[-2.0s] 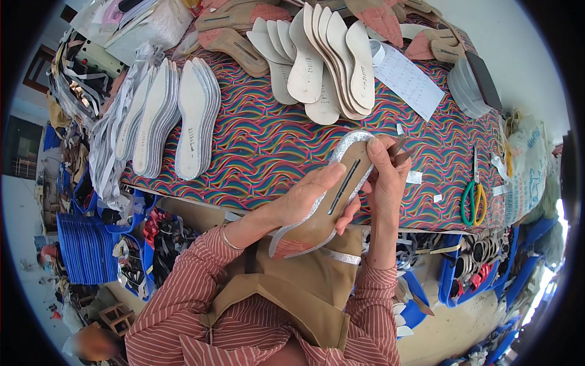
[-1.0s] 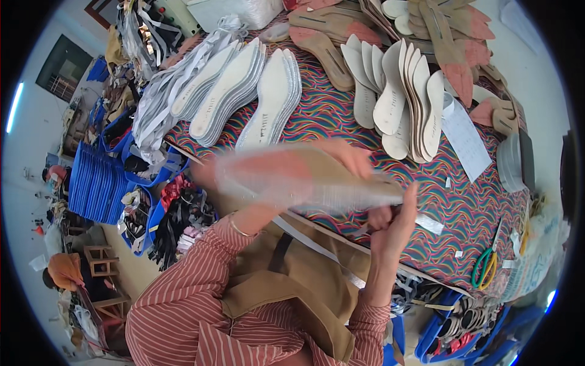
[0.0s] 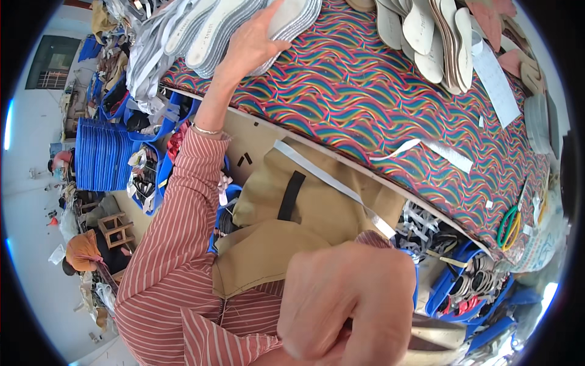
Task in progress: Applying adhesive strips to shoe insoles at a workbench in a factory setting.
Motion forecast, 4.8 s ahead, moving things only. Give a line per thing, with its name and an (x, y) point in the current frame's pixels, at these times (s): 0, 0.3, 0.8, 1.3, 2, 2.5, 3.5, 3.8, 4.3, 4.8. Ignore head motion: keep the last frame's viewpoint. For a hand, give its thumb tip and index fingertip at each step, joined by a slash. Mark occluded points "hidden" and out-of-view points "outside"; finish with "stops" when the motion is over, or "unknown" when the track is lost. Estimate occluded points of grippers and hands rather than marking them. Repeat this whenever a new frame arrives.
white pointed insole: (464, 48) (464, 48) (464, 48) (464, 48) (464, 48) (464, 48) (464, 48) (468, 44) (449, 68) (442, 79)
long silver adhesive strip: (334, 183) (334, 183) (299, 171) (334, 203) (386, 181) (397, 183) (424, 169) (442, 142) (428, 138) (441, 150)
small dark thread snips: hidden hidden hidden hidden hidden hidden (485, 170) (490, 98) (477, 98) (494, 106)
left hand: (291, 45)/(284, 8) (276, 92)/(281, 79) (287, 154)/(302, 163) (242, 81)/(275, 79) (401, 93)/(416, 101) (422, 109)/(434, 121) (457, 141)/(462, 150) (474, 61)/(473, 53) (453, 74)/(452, 50) (454, 59)/(451, 39)
right hand: (340, 314)/(346, 341) (359, 204)/(351, 196) (313, 188)/(313, 187) (371, 259)/(371, 257) (432, 201)/(443, 183) (439, 206)/(450, 187) (473, 144)/(475, 135) (482, 92)/(479, 95) (468, 91)/(467, 99) (484, 97)/(475, 96)

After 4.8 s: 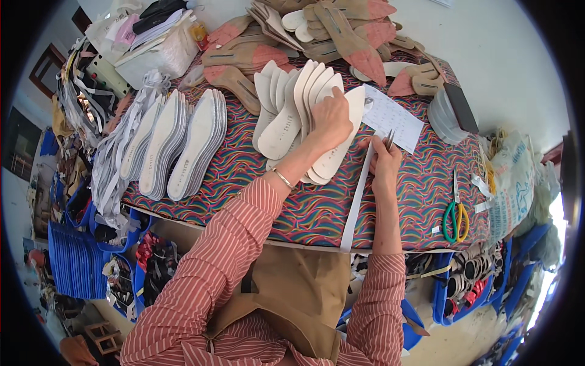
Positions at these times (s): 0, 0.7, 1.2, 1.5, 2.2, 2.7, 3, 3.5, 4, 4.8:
white pointed insole: (344, 139) (339, 140) (378, 138) (337, 181) (314, 217) (316, 227) (314, 205) (316, 195) (338, 167) (331, 181)
long silver adhesive strip: (356, 201) (365, 187) (373, 204) (413, 175) (349, 225) (351, 231) (350, 228) (342, 213) (361, 200) (342, 245)
small dark thread snips: (388, 141) (381, 107) (409, 141) (437, 184) (379, 203) (390, 201) (385, 207) (375, 217) (367, 226) (371, 215)
left hand: (344, 120)/(337, 103) (351, 108)/(350, 93) (380, 127)/(382, 114) (339, 167)/(347, 151) (324, 226)/(330, 209) (325, 235)/(332, 218) (328, 212)/(333, 200) (329, 190)/(334, 178) (349, 187)/(357, 175) (342, 230)/(352, 208)
right hand: (377, 139)/(368, 144) (372, 110)/(367, 115) (392, 115)/(392, 110) (421, 167)/(415, 160) (356, 190)/(353, 181) (361, 197)/(357, 197) (353, 206)/(349, 203) (336, 229)/(335, 212) (348, 217)/(343, 208) (349, 209)/(349, 197)

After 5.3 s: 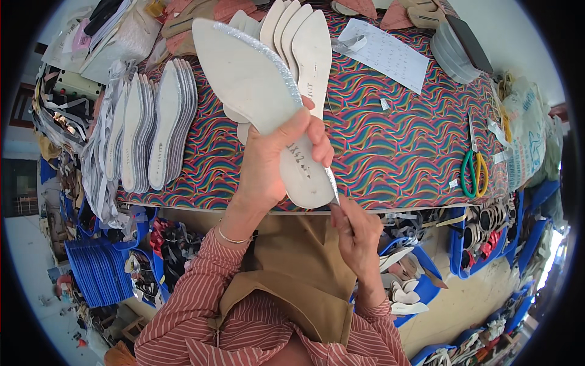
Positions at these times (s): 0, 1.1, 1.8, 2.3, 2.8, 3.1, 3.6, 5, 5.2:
white pointed insole: (272, 114) (300, 189) (317, 200) (322, 174) (327, 177) (324, 159) (292, 144) (252, 126) (246, 129)
long silver adhesive strip: (334, 186) (354, 212) (374, 207) (347, 181) (350, 183) (348, 164) (362, 204) (445, 129) (398, 109)
small dark thread snips: (347, 224) hidden (410, 207) (379, 204) (381, 204) (386, 190) (398, 230) hidden hidden
left hand: (310, 128)/(320, 110) (291, 207)/(305, 191) (338, 204)/(345, 209) (336, 136)/(352, 127) (345, 149)/(365, 140) (345, 178)/(358, 156) (309, 137)/(316, 115) (272, 141)/(269, 94) (266, 143)/(262, 99)
right hand: (336, 213)/(333, 195) (339, 215)/(331, 206) (375, 208)/(383, 200) (347, 197)/(350, 191) (343, 201)/(344, 196) (353, 185)/(356, 185) (363, 222)/(366, 221) (533, 103)/(535, 102) (432, 116)/(419, 114)

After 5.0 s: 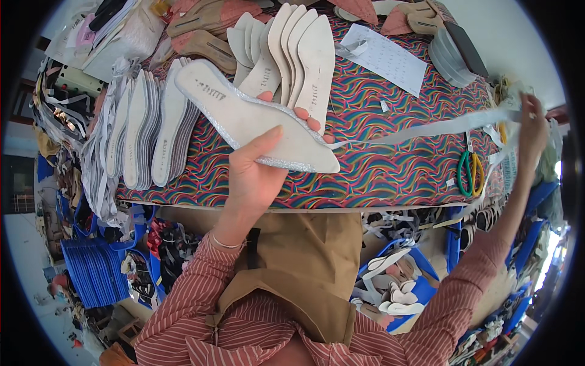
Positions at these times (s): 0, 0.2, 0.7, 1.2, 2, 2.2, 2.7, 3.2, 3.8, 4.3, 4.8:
white pointed insole: (258, 124) (251, 126) (257, 131) (256, 129) (275, 135) (267, 125) (277, 138) (306, 168) (323, 178) (329, 183) (318, 178)
long silver adhesive strip: (439, 127) (397, 108) (408, 112) (421, 115) stops
small dark thread snips: hidden hidden (330, 162) (338, 166) (351, 165) (352, 197) (357, 211) (362, 158) hidden hidden (390, 118)
left hand: (277, 137)/(273, 94) (272, 140)/(266, 98) (280, 148)/(270, 109) (294, 157)/(289, 111) (296, 136)/(294, 125) (286, 125)/(282, 116) (304, 139)/(308, 122) (334, 181)/(334, 160) (334, 201)/(333, 187) (341, 187)/(358, 187) (326, 152)/(357, 168)
right hand: (523, 100)/(527, 99) (426, 115)/(413, 113) (333, 168)/(324, 159) (340, 166)/(339, 161) (320, 164)/(321, 168) (323, 195)/(324, 196) (330, 211)/(330, 210) (335, 153)/(331, 156) (363, 132)/(368, 144) (361, 103)/(355, 103) (357, 109)/(361, 116)

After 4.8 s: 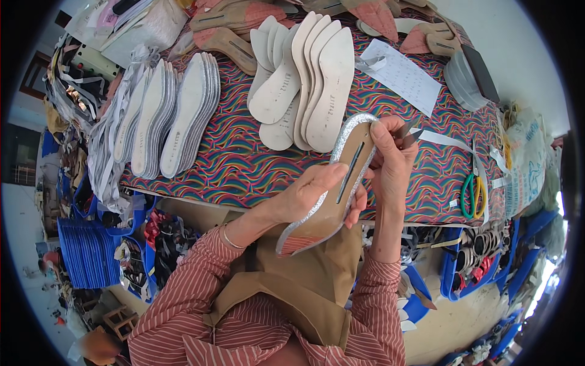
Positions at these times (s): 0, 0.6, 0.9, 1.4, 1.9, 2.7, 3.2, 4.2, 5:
white pointed insole: (334, 188) (322, 184) (329, 186) (333, 191) (310, 204) (188, 107) (184, 110) stops
white pointed insole: (332, 89) (332, 89) (332, 89) (332, 89) (332, 89) (332, 89) (332, 89) (333, 82) (316, 77)
white pointed insole: (315, 73) (315, 73) (315, 73) (315, 73) (315, 73) (315, 73) (315, 73) (315, 73) (293, 77)
long silver adhesive strip: (439, 138) (439, 138) (439, 138) (439, 138) (439, 138) (439, 138) (437, 152) (422, 176) (409, 175)
small dark thread snips: (406, 137) (406, 151) (371, 172) (391, 170) hidden hidden hidden hidden hidden
left hand: (342, 163)/(369, 183) (335, 169)/(355, 188) (339, 182)/(346, 201) (341, 177)/(351, 193) (317, 160)/(337, 156) (187, 124)/(176, 113) (290, 140)/(300, 120) (357, 42)/(356, 34) (322, 26)/(317, 9)
right hand: (376, 125)/(378, 133) (372, 140)/(374, 136) (373, 150)/(375, 136) (375, 144)/(378, 137) (406, 139)/(399, 140) (383, 138)/(379, 135) (374, 144)/(370, 131) (329, 149)/(324, 134) (310, 169)/(302, 151)

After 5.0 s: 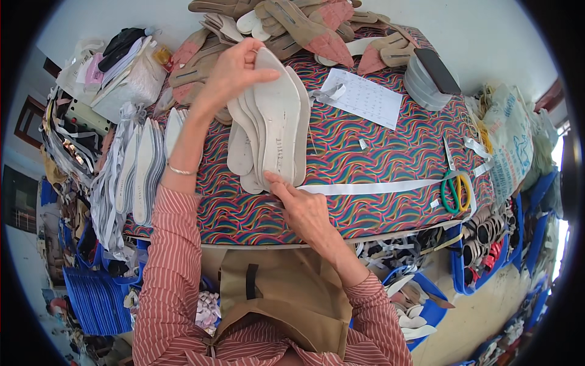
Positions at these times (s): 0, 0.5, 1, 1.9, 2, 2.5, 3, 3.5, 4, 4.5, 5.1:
white pointed insole: (281, 119) (280, 133) (294, 146) (297, 201) (294, 210) (292, 215) (295, 217) (295, 224) (296, 227) (296, 202) (306, 164)
white pointed insole: (260, 124) (259, 131) (259, 73) (256, 116) stops
long silver adhesive strip: (379, 188) (375, 187) (402, 151) (410, 172) (403, 173) (396, 173) (397, 175) (405, 176) (409, 176) (396, 195) (401, 192)
small dark thread snips: hidden (280, 211) (356, 108) (375, 177) (365, 181) (354, 193) (368, 193) (373, 188) (369, 189) (365, 202) (360, 217)
left hand: (274, 74)/(269, 58) (253, 100)/(266, 86) (287, 130)/(275, 109) (299, 189)/(302, 178) (302, 200)/(305, 188) (298, 204)/(302, 191) (304, 206)/(305, 198) (307, 220)/(309, 206) (307, 221)/(314, 206) (300, 183)/(300, 172) (299, 144)/(299, 125)
right hand: (289, 201)/(278, 186) (285, 210)/(281, 204) (326, 110)/(319, 106) (350, 166)/(345, 153) (339, 170)/(334, 159) (329, 183)/(325, 172) (340, 188)/(335, 179) (346, 186)/(337, 194) (339, 189)/(334, 193) (327, 212)/(321, 198) (334, 205)/(329, 192)

